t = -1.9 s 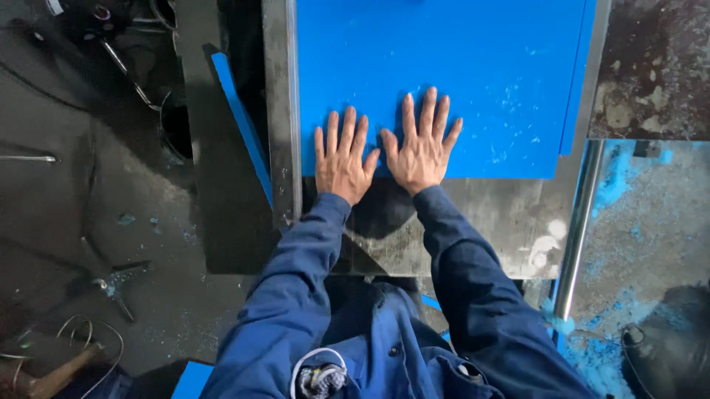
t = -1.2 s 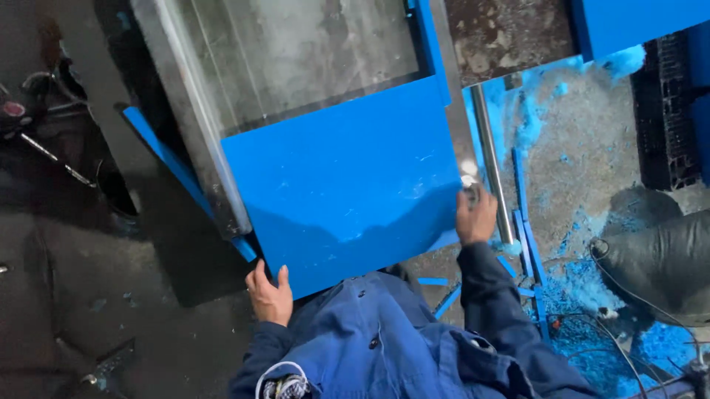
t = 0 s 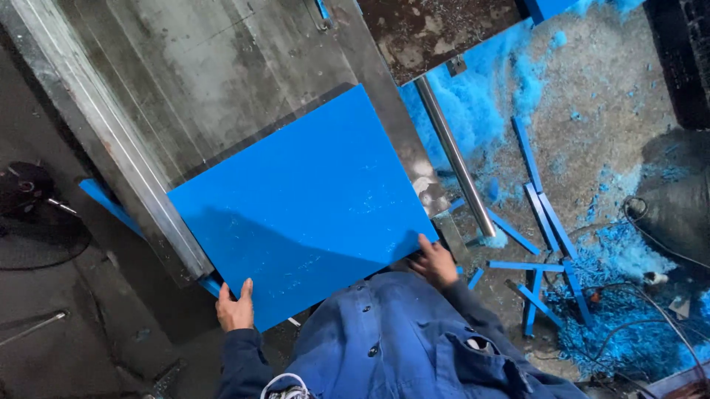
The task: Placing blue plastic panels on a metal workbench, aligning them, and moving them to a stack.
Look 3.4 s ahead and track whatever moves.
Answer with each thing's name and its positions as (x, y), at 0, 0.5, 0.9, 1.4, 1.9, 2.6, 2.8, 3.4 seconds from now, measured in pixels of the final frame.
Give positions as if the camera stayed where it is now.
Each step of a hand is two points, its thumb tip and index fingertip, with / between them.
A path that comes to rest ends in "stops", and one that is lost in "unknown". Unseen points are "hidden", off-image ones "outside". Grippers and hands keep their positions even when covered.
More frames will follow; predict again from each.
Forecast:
blue plastic panel: (302, 205) (378, 172) (525, 1) outside outside (611, 16) hidden hidden
left hand: (249, 281)/(225, 282) (298, 243)/(286, 240) (432, 79)/(416, 82) (449, 140)/(439, 121) (318, 227)/(311, 226) (315, 257)/(314, 247) (336, 280)/(337, 268) outside
right hand: (427, 238)/(424, 243) (501, 182)/(497, 177) (582, 79)/(578, 82) (513, 29)/outside outside (425, 302)/(445, 296) (436, 360)/(452, 354) outside

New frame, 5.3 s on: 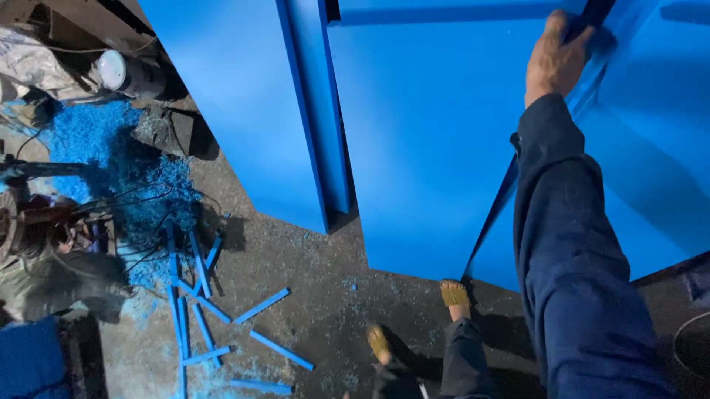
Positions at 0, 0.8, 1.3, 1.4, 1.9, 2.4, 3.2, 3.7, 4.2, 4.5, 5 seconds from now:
long blue plastic panel: (433, 150) (421, 148) (408, 241) (403, 269) outside outside outside outside outside outside outside
left hand: (328, 393)/(319, 378) (345, 61)/(339, 60) (295, 161)/(294, 156) (285, 200)/(282, 192) (251, 391)/(221, 369) outside outside outside outside outside outside
right hand: (559, 17)/(595, 22) (579, 31)/(587, 35) (566, 129)/(558, 142) (554, 169)/(556, 187) (468, 373)/(474, 348) outside (405, 354)/(404, 358) unknown

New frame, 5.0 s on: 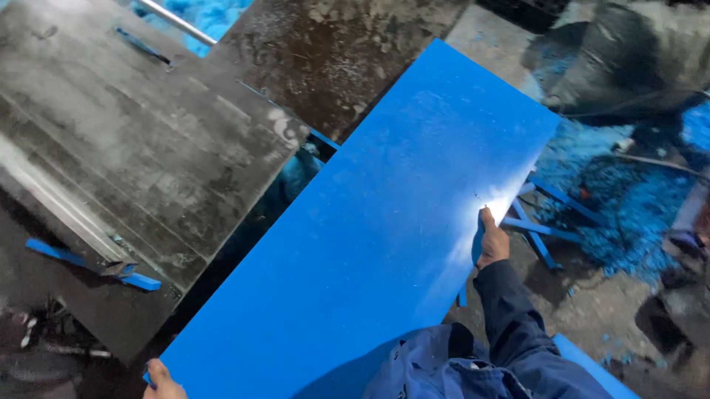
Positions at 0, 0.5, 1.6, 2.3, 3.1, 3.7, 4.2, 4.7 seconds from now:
long blue plastic panel: (372, 244) (385, 132) outside outside outside outside outside hidden
left hand: (153, 365)/(161, 375) (237, 252)/(250, 276) (175, 152)/(155, 152) (71, 200)/(32, 209) (59, 198)/(20, 208) (57, 199)/(21, 210) (52, 197)/(16, 207) (58, 197)/(23, 208)
right hand: (486, 212)/(478, 217) (451, 94)/(454, 95) (327, 124)/(337, 94) (269, 86)/(287, 68) (213, 124)/(214, 92) (217, 123)/(219, 91) (215, 123)/(215, 90) (216, 162)/(212, 128)

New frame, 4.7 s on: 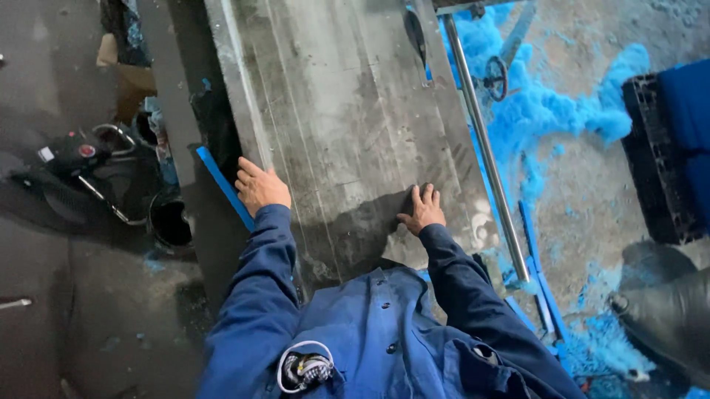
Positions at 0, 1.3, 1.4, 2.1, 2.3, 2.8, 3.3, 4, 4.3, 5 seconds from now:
left hand: (272, 168)/(239, 158) (273, 170)/(234, 158) (273, 170)/(234, 158) (271, 166)/(237, 155) (269, 165)/(236, 156) (270, 164)/(236, 155) (272, 161)/(238, 153) (261, 159)/(234, 154) stops
right hand: (399, 216)/(418, 185) (396, 222)/(412, 188) (395, 222)/(413, 188) (377, 209)/(378, 152) (378, 209)/(379, 153) (377, 210)/(378, 153) (379, 208)/(381, 153) (333, 172)/(330, 142) (302, 238)/(282, 221) (396, 182)/(400, 151)

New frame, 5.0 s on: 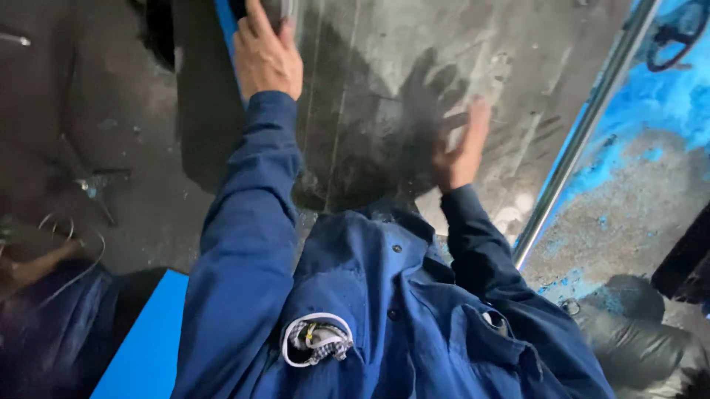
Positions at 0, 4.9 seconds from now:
left hand: (289, 20)/outside (333, 30)/outside
right hand: (444, 135)/(474, 103) outside

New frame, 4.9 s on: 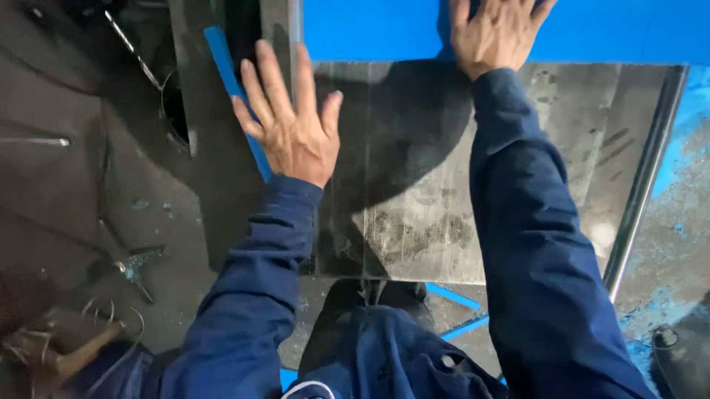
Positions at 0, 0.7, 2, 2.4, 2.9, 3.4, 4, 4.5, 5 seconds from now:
long blue plastic panel: (488, 28) (483, 36) (497, 376) (521, 325) (709, 223) outside stops
left hand: (338, 93)/(294, 53) (406, 51)/outside (389, 319)/(356, 291) (342, 280)/(307, 265) (445, 245)/(409, 227) outside/(691, 135) (373, 160)/(345, 140) (309, 143)/(262, 120) (305, 145)/(258, 122)
right hand: (462, 6)/outside (441, 49)/(482, 2) (487, 313)/(534, 304) (555, 323)/(539, 321) (699, 252)/(672, 252) (702, 230)/(702, 219) (529, 256)/(576, 227) (522, 253)/(569, 222) (522, 253)/(570, 222)

